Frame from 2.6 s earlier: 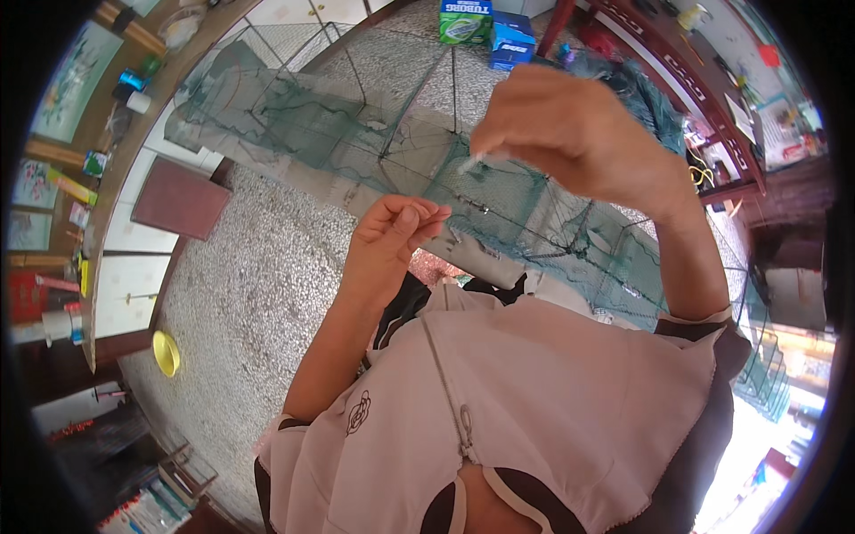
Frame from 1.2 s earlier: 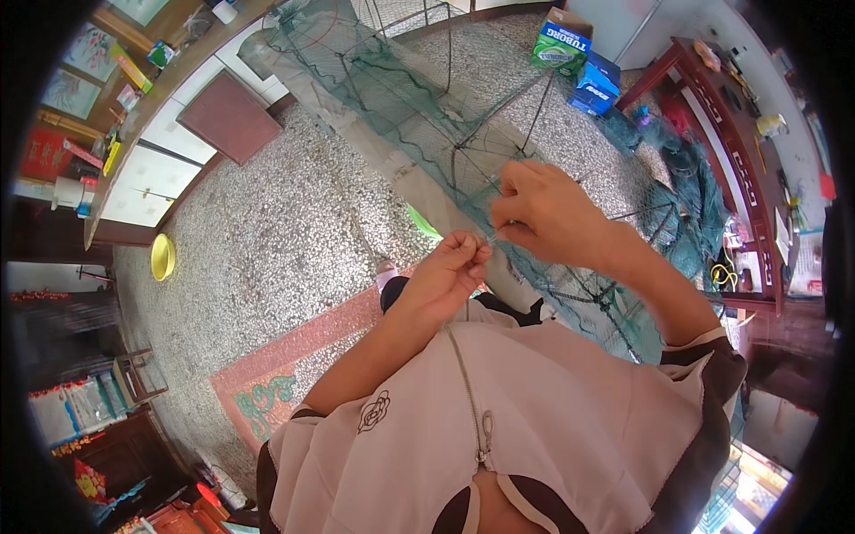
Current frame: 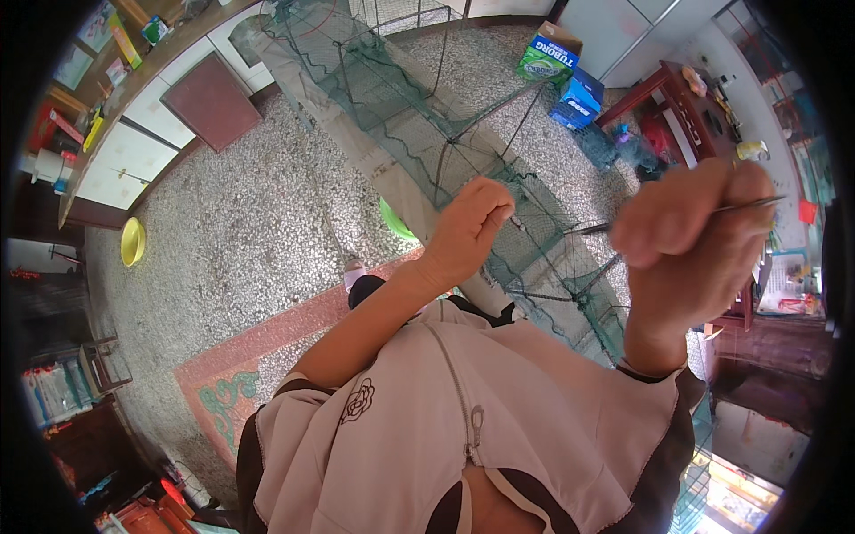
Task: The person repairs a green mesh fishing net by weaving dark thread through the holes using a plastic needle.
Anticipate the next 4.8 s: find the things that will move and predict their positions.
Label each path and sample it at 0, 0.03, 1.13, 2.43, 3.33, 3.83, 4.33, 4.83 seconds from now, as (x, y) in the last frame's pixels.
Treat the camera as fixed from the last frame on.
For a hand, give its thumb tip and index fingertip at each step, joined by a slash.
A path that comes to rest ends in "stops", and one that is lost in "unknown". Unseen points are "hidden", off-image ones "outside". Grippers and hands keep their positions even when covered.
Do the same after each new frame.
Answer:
netting needle wound with dark thread: (681, 215) (710, 216) (523, 199) (430, 323) (681, 45) (615, 164) (530, 195) (515, 201)
left hand: (505, 210)/(510, 206) (505, 211)/(512, 205) (470, 211)/(475, 217) (496, 234)/(493, 219) (501, 209)/(508, 206) (467, 200)/(479, 208) (464, 204)/(469, 212) (467, 211)/(471, 219)
right hand: (766, 228)/(731, 206) (789, 219)/(756, 204) (545, 199)/(539, 194) (451, 300)/(445, 297) (705, 80)/(654, 54) (613, 162)/(610, 156) (548, 194)/(549, 189) (523, 206)/(518, 198)

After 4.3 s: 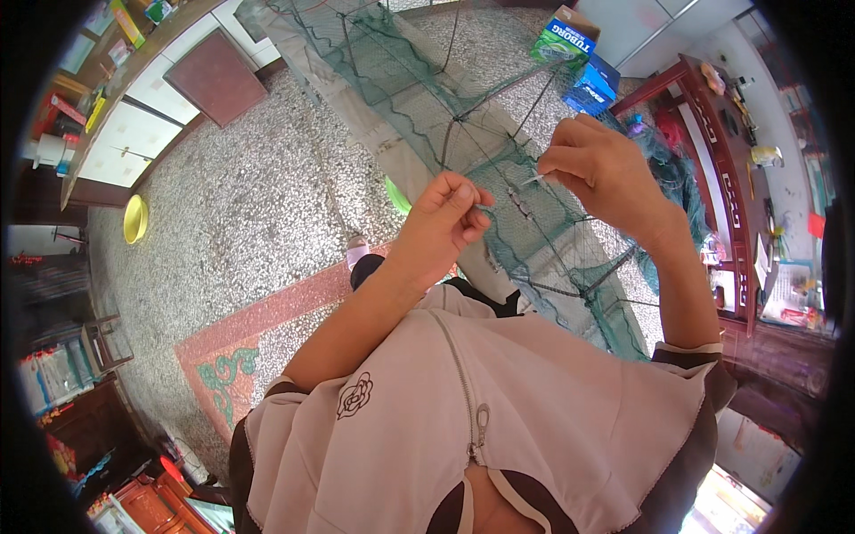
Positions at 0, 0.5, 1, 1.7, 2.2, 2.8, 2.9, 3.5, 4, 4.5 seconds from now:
netting needle wound with dark thread: (537, 178) (520, 183) (458, 231) (697, 137) hidden hidden hidden hidden hidden hidden
left hand: (465, 184)/(471, 193) (469, 192)/(473, 200) (478, 196)/(482, 191) (513, 185)/(516, 184) (504, 185)/(513, 183) (507, 185)/(520, 186) (502, 188)/(513, 187) (450, 166)/(459, 176) (469, 183)/(478, 194) (472, 192)/(469, 197)
right hand: (557, 177)/(557, 172) (529, 189)/(524, 180) (484, 218)/(474, 212) (795, 107)/(766, 84) unknown

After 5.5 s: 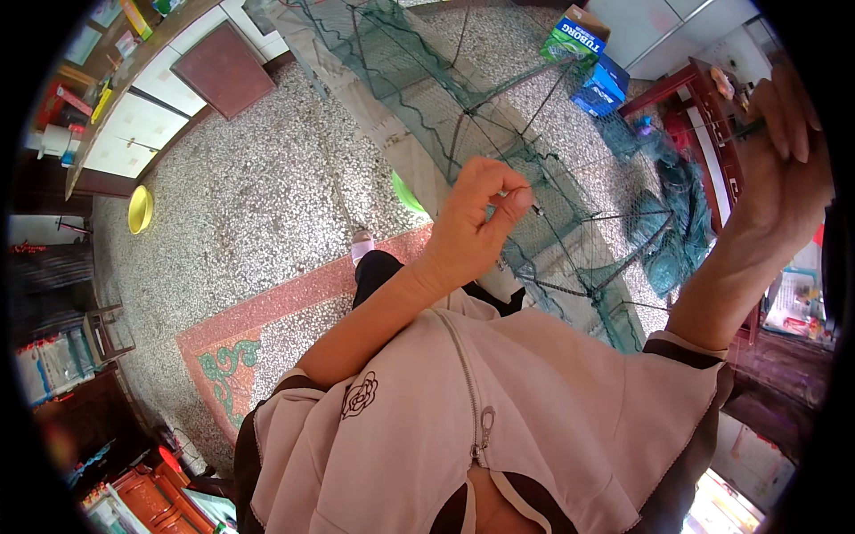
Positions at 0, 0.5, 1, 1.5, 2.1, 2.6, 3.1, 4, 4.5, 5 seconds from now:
netting needle wound with dark thread: hidden (751, 117) (746, 117) (513, 126) (515, 141) (476, 150) (376, 149) (683, 116) (590, 237) (501, 203)
left hand: (522, 198)/(522, 195) (488, 164)/(498, 175) (473, 155)/(483, 168) (434, 124)/(443, 138) (452, 142)/(451, 160) (436, 138)/(432, 152) (428, 151)/(432, 157) (465, 147)/(465, 149) (439, 110)/(448, 115) (418, 101)/(433, 112)

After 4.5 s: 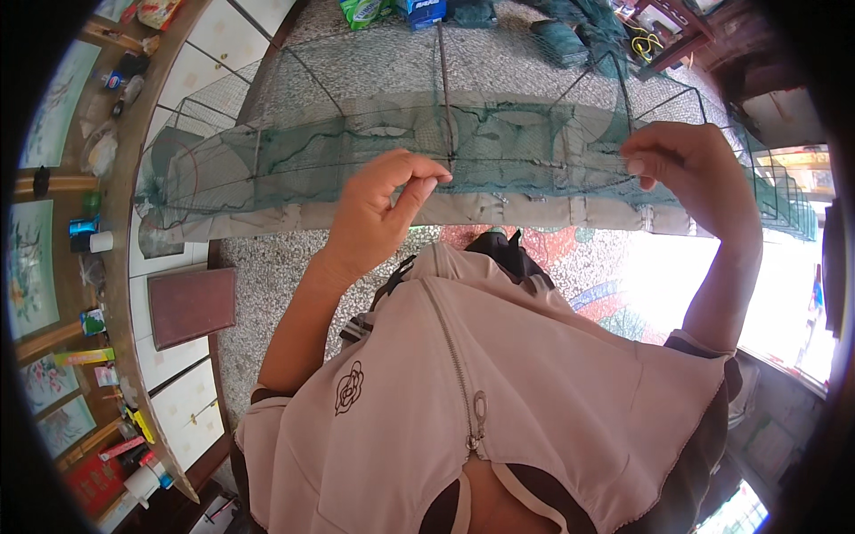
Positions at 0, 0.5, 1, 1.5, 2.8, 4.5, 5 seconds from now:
netting needle wound with dark thread: (625, 164) (538, 189) (492, 181) (482, 172) (431, 135) hidden hidden
left hand: (436, 178)/(446, 175) (404, 185)/(427, 182) (415, 169)/(422, 170) (428, 168)/(433, 165) (436, 172)/(440, 169) (448, 155)/(442, 143) (432, 182)/(435, 181)
right hand: (644, 156)/(637, 151) (559, 201)/(544, 187) (517, 197)/(506, 184) (479, 176)/(476, 169) (427, 141)/(430, 131) unknown

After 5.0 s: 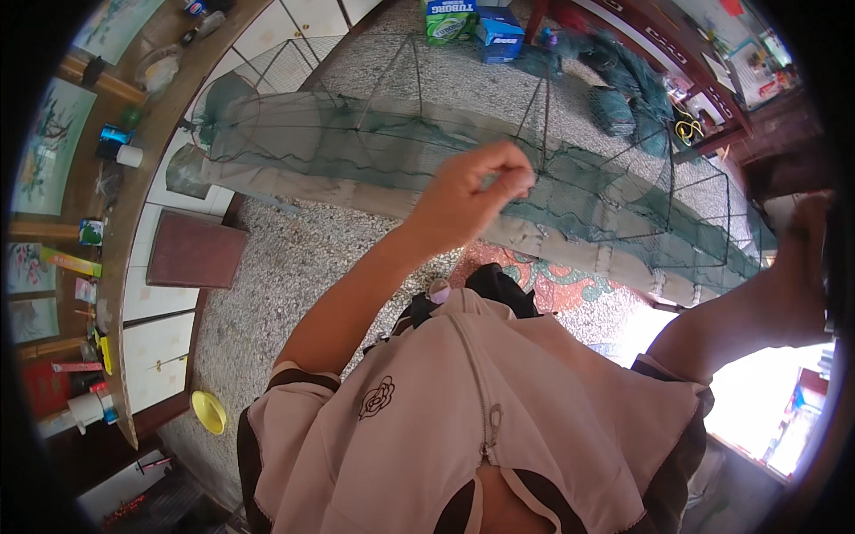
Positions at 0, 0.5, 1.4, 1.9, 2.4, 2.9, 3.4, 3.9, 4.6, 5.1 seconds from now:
netting needle wound with dark thread: hidden (436, 115) (393, 123) (394, 128) (347, 149) (329, 156) (371, 65) (369, 98) (609, 61) (399, 169)
left hand: (527, 182)/(527, 183) (347, 144)/(359, 150) (337, 140)/(348, 151) (346, 147)/(354, 155) (330, 148)/(341, 156) (344, 149)/(349, 151) (351, 128)/(347, 114) (365, 138)/(360, 136) (355, 126)/(354, 129) (353, 92)/(355, 99)

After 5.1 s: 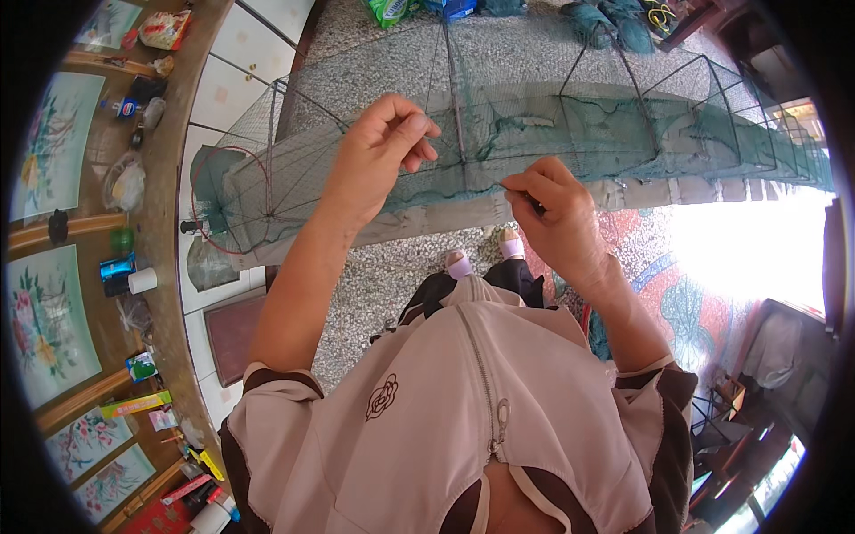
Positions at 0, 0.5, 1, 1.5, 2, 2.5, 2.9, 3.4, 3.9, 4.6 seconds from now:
netting needle wound with dark thread: (516, 192) (492, 184) (439, 141) (351, 156) (733, 310) (546, 130) (471, 92) (475, 113) hidden hidden
left hand: (422, 117)/(427, 126) (445, 136)/(444, 138) (412, 124)/(412, 126) (411, 129)/(409, 129) (436, 143)/(428, 137) (477, 161)/(478, 155) (433, 140)/(439, 148) (454, 148)/(431, 142) (415, 147)/(410, 129) (416, 148)/(417, 152)
right hand: (516, 199)/(510, 191) (490, 184)/(493, 171) (460, 151)/(460, 141) (361, 143)/(359, 137) unknown

